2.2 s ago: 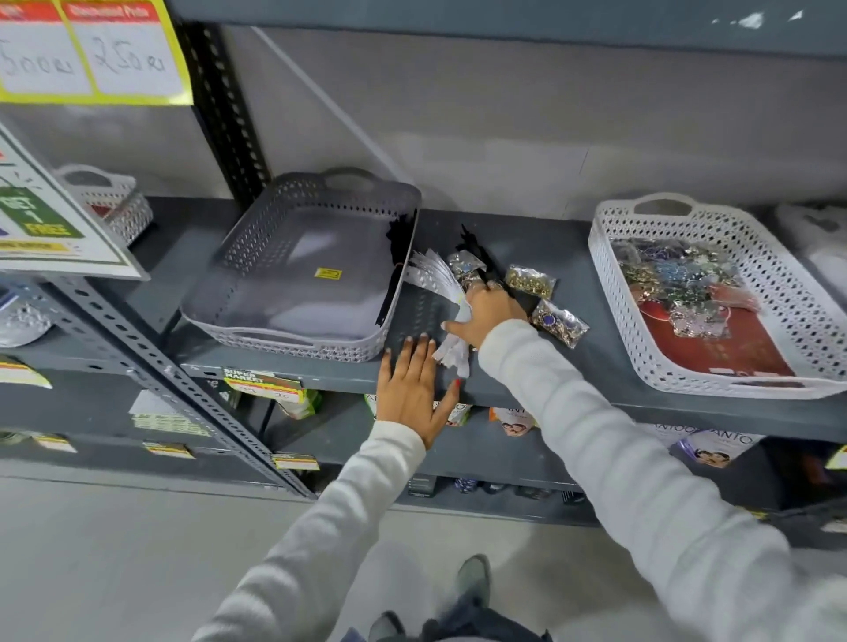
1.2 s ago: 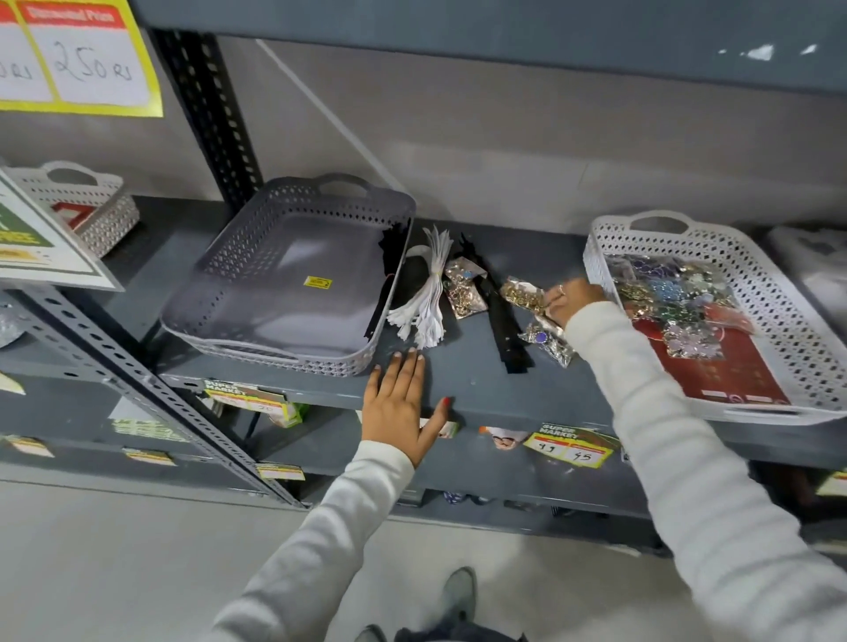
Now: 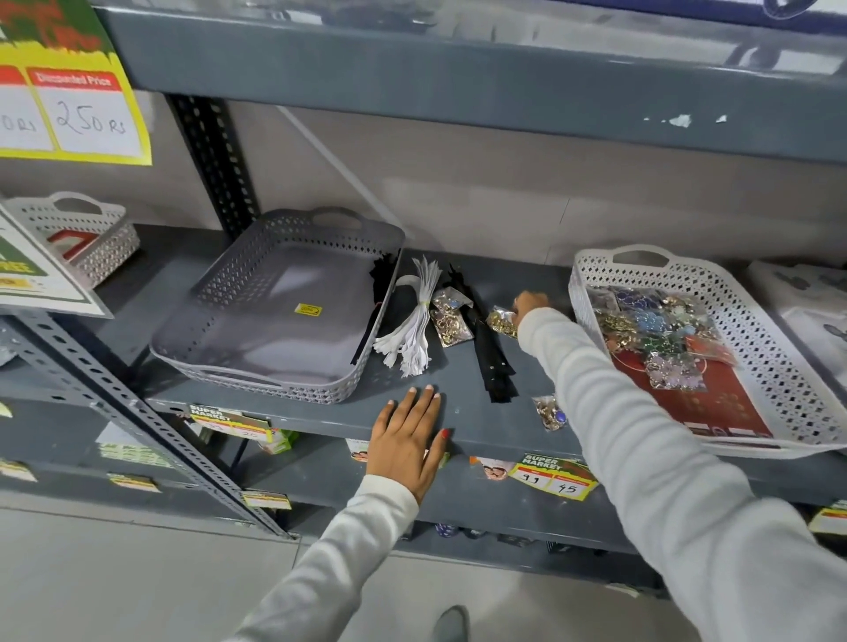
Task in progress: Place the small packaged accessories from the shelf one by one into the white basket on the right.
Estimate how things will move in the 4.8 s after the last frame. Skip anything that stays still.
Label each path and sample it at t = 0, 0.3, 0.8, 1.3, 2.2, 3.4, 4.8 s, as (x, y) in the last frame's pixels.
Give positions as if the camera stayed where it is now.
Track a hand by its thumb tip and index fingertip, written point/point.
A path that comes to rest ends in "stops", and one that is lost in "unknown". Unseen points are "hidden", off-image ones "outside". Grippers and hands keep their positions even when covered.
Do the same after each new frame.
gold accessory packet: (503, 320) (538, 337) (543, 378) stops
accessory packet with light blue stone: (450, 299) (450, 299) (450, 299) (457, 292) hidden (533, 350) (533, 350)
bronze accessory packet: (451, 327) (451, 327) (451, 327) (451, 327) (452, 325) (528, 326) hidden
right hand: (517, 316)/(518, 311) (544, 330)/(539, 331) (492, 303)/(501, 296) (466, 291)/(475, 291) (468, 296)/(468, 294) (552, 325)/(554, 315) (484, 300)/(477, 304)

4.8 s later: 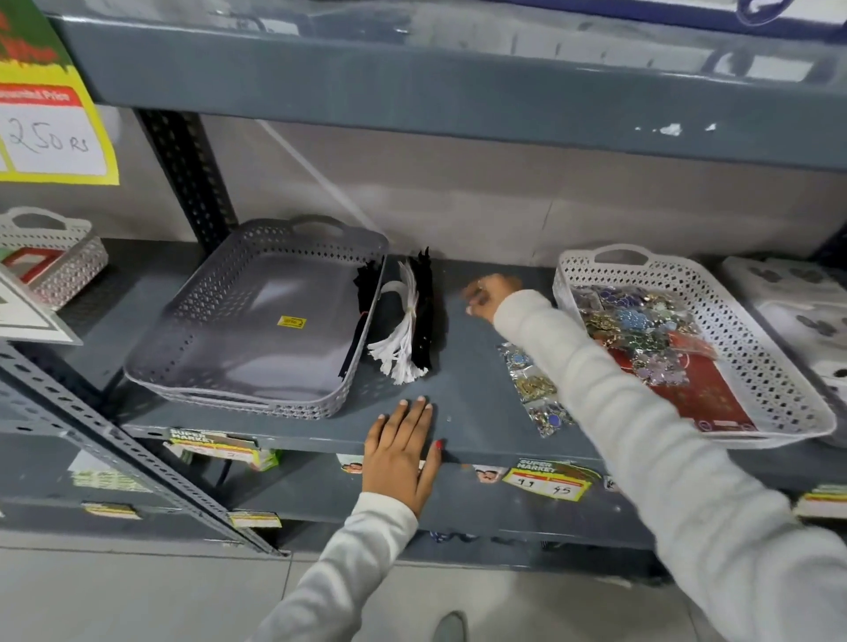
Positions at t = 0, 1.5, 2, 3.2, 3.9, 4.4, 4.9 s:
silver accessory packet with dark blue stone: (549, 417) (629, 364) hidden hidden hidden (624, 369) (624, 369)
gold accessory packet: (533, 387) (533, 387) (533, 387) (635, 402) stops
accessory packet with light blue stone: (516, 357) (516, 357) (516, 357) (516, 357) (517, 361) (674, 338) (685, 406)
left hand: (435, 440)/(430, 411) (512, 439)/(490, 388) (512, 439)/(490, 388) (505, 439)/(478, 415) (506, 418)/(478, 426) (512, 420)/(480, 414) (509, 422)/(478, 419)
right hand: (471, 306)/(463, 309) (640, 342)/(623, 353) (577, 315)/(556, 312) (634, 390)/(629, 400) (518, 349)/(513, 344) (643, 313)/(635, 308) (674, 375)/(666, 376)

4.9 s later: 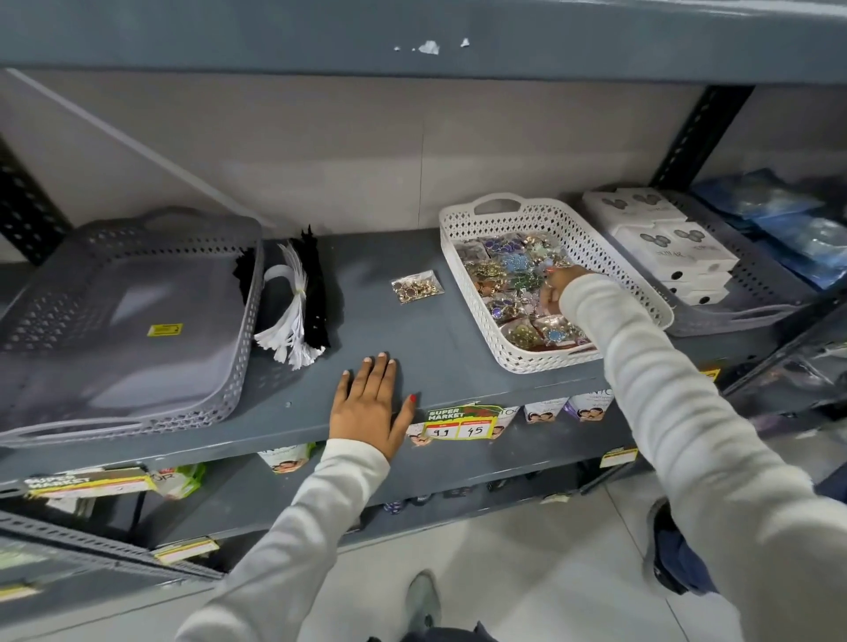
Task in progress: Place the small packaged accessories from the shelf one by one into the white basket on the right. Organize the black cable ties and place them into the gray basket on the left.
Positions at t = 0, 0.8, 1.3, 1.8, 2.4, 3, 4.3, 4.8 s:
white cable tie bundle: (294, 308) (294, 308) (294, 308) (294, 308) (287, 268) (299, 282) (136, 319) (126, 338)
bronze accessory packet: (417, 286) (407, 286) (502, 307) (592, 327) stops
left hand: (410, 379)/(388, 386) (409, 394)/(386, 372) (410, 398)/(386, 381) (414, 385)/(387, 381) (313, 303)/(311, 291) (293, 300)/(269, 281) (127, 331)/(111, 328) (329, 265)/(313, 271)
right hand: (552, 305)/(546, 307) (419, 279)/(405, 274) unknown

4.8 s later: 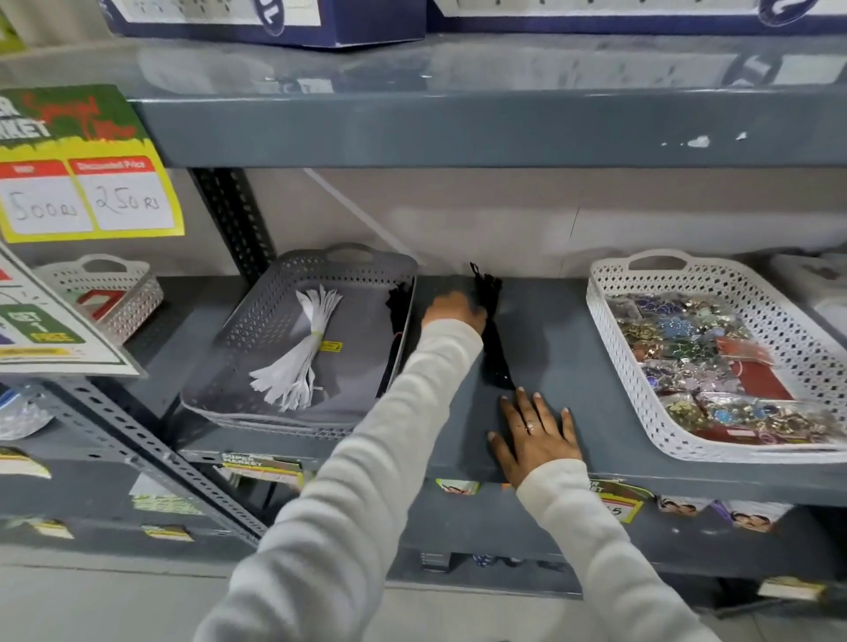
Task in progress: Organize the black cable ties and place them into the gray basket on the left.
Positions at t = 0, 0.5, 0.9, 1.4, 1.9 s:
black cable tie bundle: (492, 331) (495, 318) (392, 287) (372, 357) (387, 342)
left hand: (477, 309)/(459, 312) (477, 329)/(466, 325) (401, 285)/(379, 288) (379, 357)/(349, 351) (394, 353)/(370, 356)
right hand: (499, 434)/(502, 392) (496, 431)/(502, 395) (493, 435)/(503, 412) (493, 429)/(504, 392) (495, 428)/(503, 392)

